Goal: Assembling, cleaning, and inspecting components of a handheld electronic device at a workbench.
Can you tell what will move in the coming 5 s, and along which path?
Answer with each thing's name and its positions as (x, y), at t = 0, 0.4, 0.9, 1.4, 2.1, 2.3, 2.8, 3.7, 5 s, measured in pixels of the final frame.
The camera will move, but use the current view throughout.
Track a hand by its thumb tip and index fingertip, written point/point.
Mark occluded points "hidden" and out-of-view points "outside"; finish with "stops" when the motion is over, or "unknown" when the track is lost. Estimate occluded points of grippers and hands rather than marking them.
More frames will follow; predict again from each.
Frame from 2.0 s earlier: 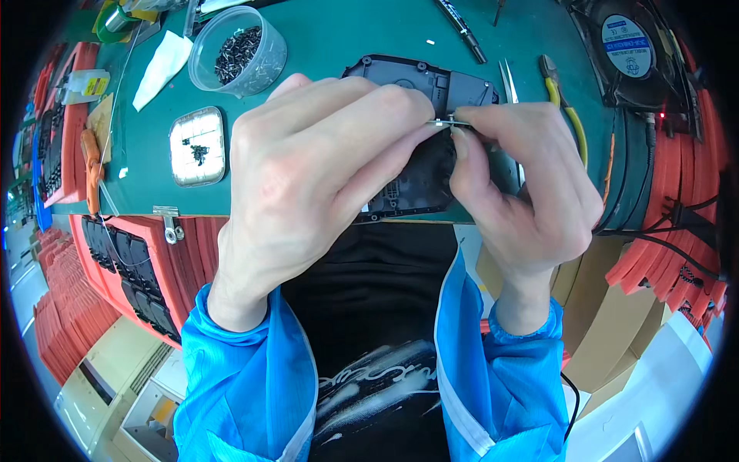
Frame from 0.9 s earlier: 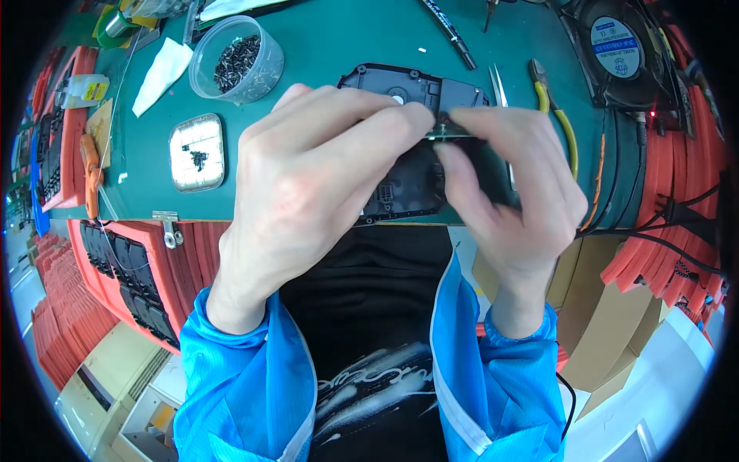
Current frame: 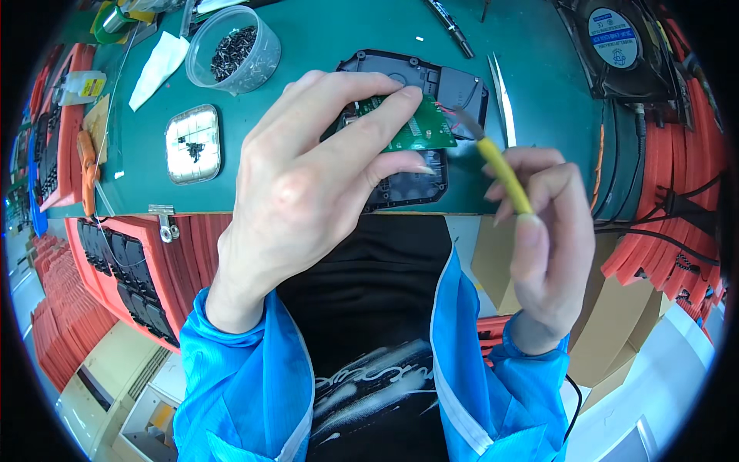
yellow-handled cutting pliers: (497, 164) (479, 178) (483, 190) (467, 187) (459, 184) (456, 185) (455, 183) (555, 113) (555, 113)
black electric screwdriver: hidden hidden hidden hidden hidden hidden hidden outside (599, 107)
black back housing with speaker: (420, 84) (420, 84) (420, 84) (420, 84) (423, 82) (422, 81) (424, 81) (416, 69) (416, 69)
left hand: (393, 165)/(412, 100) (393, 166)/(416, 99) (386, 167)/(423, 98) (391, 169)/(426, 103) (391, 159)/(431, 100) (384, 156)/(429, 99) (375, 154)/(427, 97) (384, 157)/(422, 90) (391, 151)/(409, 91)
right hand: (517, 211)/(534, 203) (480, 233)/(508, 222) (488, 242)/(521, 238) (477, 237)/(508, 237) (466, 222)/(494, 236) (467, 233)/(498, 235) (460, 234)/(492, 237) unknown

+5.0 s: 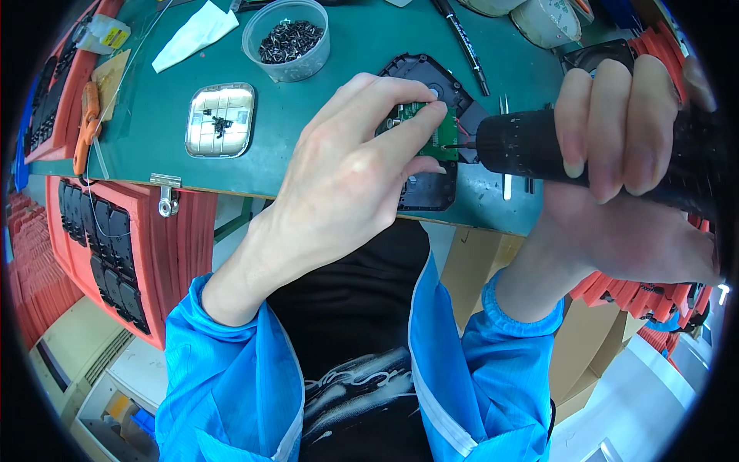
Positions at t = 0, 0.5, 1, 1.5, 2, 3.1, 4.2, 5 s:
green circuit board: (432, 133) (428, 137) (425, 142) stops
black electric screwdriver: (589, 148) (591, 150) (598, 151) (645, 149) (684, 168) hidden hidden (561, 19)
metal tweezers: (507, 179) (507, 179) (507, 179) (507, 179) (507, 179) (506, 59) hidden (565, 172)

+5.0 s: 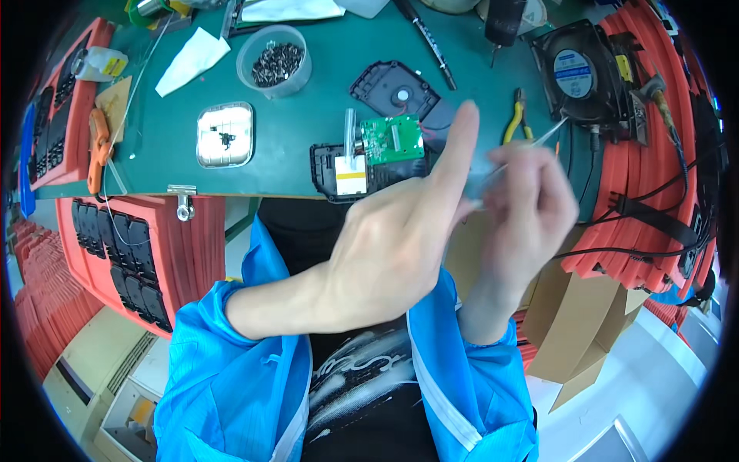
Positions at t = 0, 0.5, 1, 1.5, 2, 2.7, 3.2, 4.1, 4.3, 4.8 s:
metal tweezers: (525, 152) (491, 135) stops
left hand: (453, 199)/(479, 123) (220, 260)/(240, 239) (218, 271)/(237, 250) (211, 264)/(229, 248) (205, 266)/(219, 252) (215, 265)/(232, 244) (172, 266)/(184, 246) (245, 256)/(256, 238) (239, 232)/(241, 208) (199, 223)/(199, 207)
right hand: (513, 148)/(492, 152) (469, 268)/(455, 253) (315, 332)/(289, 300) (283, 329)/(257, 281) (349, 263)/(349, 248) (452, 186)/(459, 175) (304, 273)/(290, 258) (375, 196)/(382, 186) (268, 235)/(268, 194) (203, 254)/(199, 227)

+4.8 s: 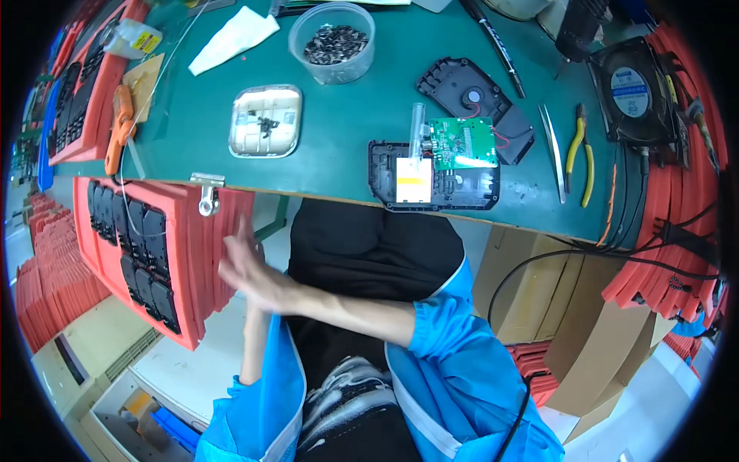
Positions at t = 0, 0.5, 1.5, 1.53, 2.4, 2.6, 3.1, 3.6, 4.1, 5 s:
green circuit board: (463, 142) (463, 142) (463, 142) (463, 142) (463, 142) (463, 142) (479, 102) (474, 56) stops
black back housing with speaker: (476, 106) (476, 106) (476, 106) (476, 106) (476, 106) (476, 106) (475, 86) (485, 91) (483, 65) (483, 65)
black front housing with window: (434, 179) (434, 179) (434, 179) (434, 179) (434, 179) (434, 179) (441, 181) (440, 178) (460, 189) (524, 181)
white backlight panel with yellow stripe: (413, 180) (413, 180) (413, 180) (413, 180) (413, 180) (413, 180) (420, 183) (422, 179) (441, 186) (520, 174)
small black button piece: (448, 184) (448, 184) (448, 184) (448, 184) hidden hidden (456, 184) (458, 182) (469, 197) hidden
left hand: (225, 222)/(226, 205) (222, 256)/(257, 219) (210, 269)/(227, 229) (210, 261)/(230, 226) (329, 270)/(333, 221) (380, 235)/(378, 154) (406, 229)/(399, 118) (412, 224)/(398, 105) (429, 232)/(425, 108) (478, 206)/(508, 109)
right hand: (225, 257)/(224, 227) (217, 310)/(200, 270) (217, 294)/(223, 241) (216, 304)/(213, 250) (482, 239)/(498, 206) (504, 183)/(519, 142) (523, 115)/(522, 101) (513, 67)/(517, 63) (474, 239)/(499, 197) (549, 205)/(562, 185)

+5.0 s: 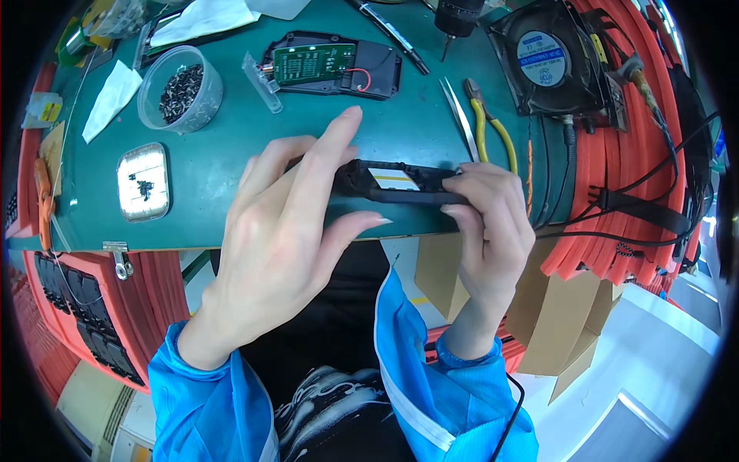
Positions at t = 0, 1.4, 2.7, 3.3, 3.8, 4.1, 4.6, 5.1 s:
black front housing with window: (404, 182) (422, 168) (441, 167) (431, 176) (360, 211) (428, 197) (411, 181) (405, 184)
white backlight panel with yellow stripe: (394, 179) hidden hidden hidden (410, 157) stops
gray LCD glass: hidden hidden hidden hidden (338, 206) (421, 190) (399, 172) hidden
small black button piece: hidden (444, 184) (449, 171) (444, 170) (438, 168) stops
left hand: (355, 221)/(359, 112) (329, 253)/(347, 198) (378, 176)/(454, 121) (367, 218)/(396, 107) (346, 283)/(306, 113) (294, 241)/(265, 148) (280, 238)/(266, 156) (263, 236)/(264, 157)
right hand: (445, 200)/(454, 177) (471, 168)/(458, 160) (445, 180)/(460, 154) (469, 203)/(468, 179) (403, 246)/(403, 245) (460, 224)/(470, 203) (471, 196)/(467, 179) (439, 202)/(446, 184)

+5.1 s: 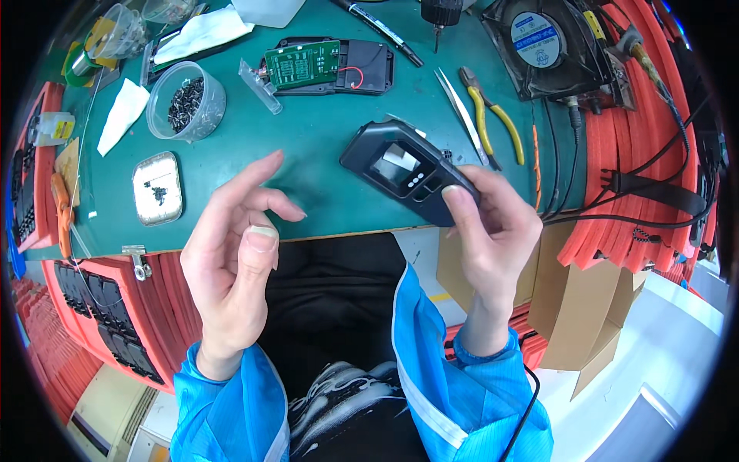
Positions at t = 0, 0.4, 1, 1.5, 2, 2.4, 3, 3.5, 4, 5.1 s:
black front housing with window: (410, 174) (431, 168) (433, 159) (488, 81) (476, 79) stops
left hand: (265, 228)/(268, 156) (266, 233)/(265, 163) (295, 261)/(300, 210) (288, 262)/(295, 221) (147, 267)/(132, 222) (50, 238)/(46, 226) unknown
right hand: (446, 191)/(452, 173) (481, 190)/(476, 168) (490, 180)/(486, 155) (499, 124)/(508, 107) (518, 151)/(511, 164) (474, 178)/(480, 209) (477, 183)/(483, 205) (478, 185)/(480, 208) (478, 170)/(472, 173) (414, 155)/(431, 115)

